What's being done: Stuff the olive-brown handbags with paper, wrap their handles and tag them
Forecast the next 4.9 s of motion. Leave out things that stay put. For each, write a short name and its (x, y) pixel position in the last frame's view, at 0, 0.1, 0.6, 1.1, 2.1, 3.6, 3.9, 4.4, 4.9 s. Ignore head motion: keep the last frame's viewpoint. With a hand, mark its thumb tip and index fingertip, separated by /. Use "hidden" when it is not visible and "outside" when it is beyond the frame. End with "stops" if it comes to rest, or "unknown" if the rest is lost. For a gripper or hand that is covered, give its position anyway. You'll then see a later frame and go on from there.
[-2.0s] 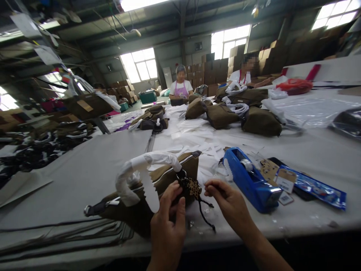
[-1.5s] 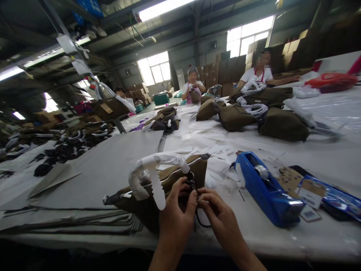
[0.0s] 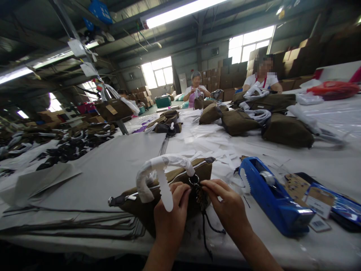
leopard-print charm with black cords: (199, 197) (201, 198) (204, 198) (205, 199) (199, 204) (189, 200) (189, 197) (190, 195) (190, 192)
white wrapping paper sheet: hidden hidden hidden hidden hidden hidden (217, 171) (227, 152) (220, 167)
left hand: (186, 191)/(189, 189) (182, 191)/(182, 192) (196, 195)/(195, 194) (203, 201)/(208, 202) (205, 204)/(205, 193) (190, 199)/(183, 188) (190, 197)/(183, 186) (189, 197)/(184, 185) (187, 194)/(184, 183)
right hand: (206, 188)/(202, 185) (215, 190)/(211, 186) (237, 200)/(233, 197) (232, 199)/(229, 192) (212, 205)/(207, 202) (205, 206)/(199, 203) (220, 171)/(221, 164) (218, 151)/(220, 150) unknown

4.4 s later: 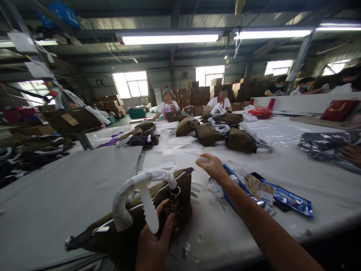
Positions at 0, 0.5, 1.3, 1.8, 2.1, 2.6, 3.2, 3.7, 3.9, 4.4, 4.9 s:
leopard-print charm with black cords: (173, 210) (172, 208) (181, 213) (187, 215) (189, 217) (184, 213) (184, 212) (182, 214) (178, 221) hidden hidden
white wrapping paper sheet: (203, 161) (199, 176) (189, 214) (187, 235) (196, 248) (195, 244) (194, 245) (187, 247) (185, 246) (179, 225) (179, 216)
left hand: (173, 212)/(167, 201) (171, 209)/(167, 198) (185, 219)/(179, 215) (164, 244)/(157, 234) (164, 230)/(177, 220) (184, 218)/(175, 211) (185, 221)/(178, 214) (185, 224)/(181, 217) (184, 227)/(181, 214) (173, 228)/(168, 207) (179, 226)/(175, 212)

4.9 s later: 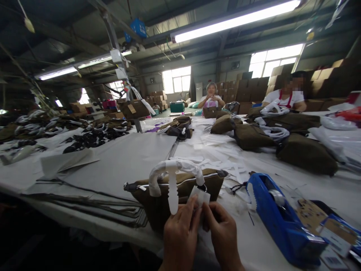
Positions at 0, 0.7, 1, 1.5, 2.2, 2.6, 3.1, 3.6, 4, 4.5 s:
white wrapping paper sheet: (199, 202) (200, 226) (199, 222) (197, 219) (197, 218) (196, 219) (197, 224) (197, 225) (196, 224) (195, 226)
piece of clear tape: hidden hidden hidden hidden hidden (317, 249) (287, 258) (202, 197) (202, 200) hidden
left hand: (198, 210)/(196, 197) (197, 213)/(199, 207) (207, 217)/(201, 209) (203, 215)/(196, 208) (202, 214)/(196, 208) (201, 214)/(194, 208) (204, 215)/(197, 208) (204, 216)/(199, 205) (202, 218)/(199, 207) (201, 213)/(202, 208)
right hand: (202, 204)/(202, 215) (207, 203)/(204, 212) (204, 203)/(202, 212) (305, 215)/(300, 223) (336, 252)/(326, 253) (315, 249)/(314, 253) (284, 257)/(282, 262) (200, 195)/(204, 208) (203, 196)/(213, 209) (209, 207)/(207, 220)

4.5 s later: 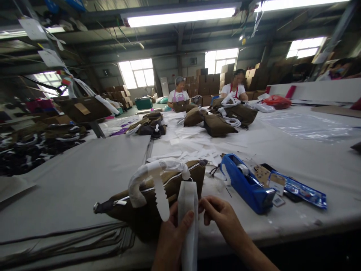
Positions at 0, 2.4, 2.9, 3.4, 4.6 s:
white wrapping paper sheet: (188, 222) hidden hidden (190, 221) (195, 227)
piece of clear tape: hidden (272, 201) (266, 214) (189, 233) hidden
right hand: (198, 198)/(197, 210) (275, 200)/(273, 203) (267, 213)/(266, 216) (189, 233)/(192, 246) (203, 231)/(194, 230)

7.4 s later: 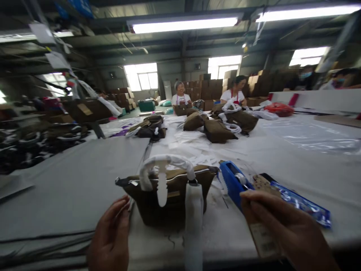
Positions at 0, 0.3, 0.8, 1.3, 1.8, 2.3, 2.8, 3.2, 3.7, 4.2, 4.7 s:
olive-brown handbag with wrapped handles: (168, 197) (163, 200) (148, 212) (155, 208) stops
brown hang tag with barcode label: (259, 230) (182, 242) (165, 225) (165, 232) (156, 222) (151, 226) (151, 229) (149, 238) (152, 227) stops
left hand: (125, 221)/(121, 210) (134, 187)/(141, 181) (146, 198)/(168, 201) (112, 197)/(119, 197) (103, 212)/(103, 213) (145, 214)/(153, 205) (143, 214)/(149, 207) (144, 215)/(153, 203) (148, 210)/(152, 203) (145, 209)/(149, 203) (145, 213)/(149, 206)
right hand: (251, 197)/(247, 188) (176, 213)/(171, 208) (157, 207)/(151, 212) (163, 215)/(157, 211) (155, 210)/(149, 215) (156, 203)/(153, 204) (155, 201)/(156, 201) (154, 202)/(156, 201) (155, 204)/(156, 202) (153, 209)/(156, 202) (156, 206)/(157, 201)

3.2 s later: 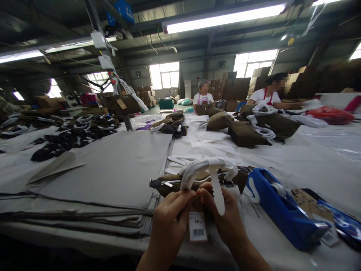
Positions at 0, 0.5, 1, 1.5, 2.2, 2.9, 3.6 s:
brown hang tag with barcode label: (197, 221) (198, 212) (198, 213) (197, 212) (198, 213) (194, 210) (191, 213)
left hand: (188, 200)/(197, 192) (193, 197)/(197, 191) (190, 195)/(194, 190) (189, 198)/(194, 193) (189, 198)/(193, 195) (187, 199)/(191, 190) (172, 211)/(167, 199)
right hand: (199, 191)/(199, 191) (199, 193)/(197, 192) (196, 197)/(196, 191) (198, 195)/(197, 191) (195, 197)/(195, 192) (198, 197)/(195, 198) (230, 174)/(237, 154)

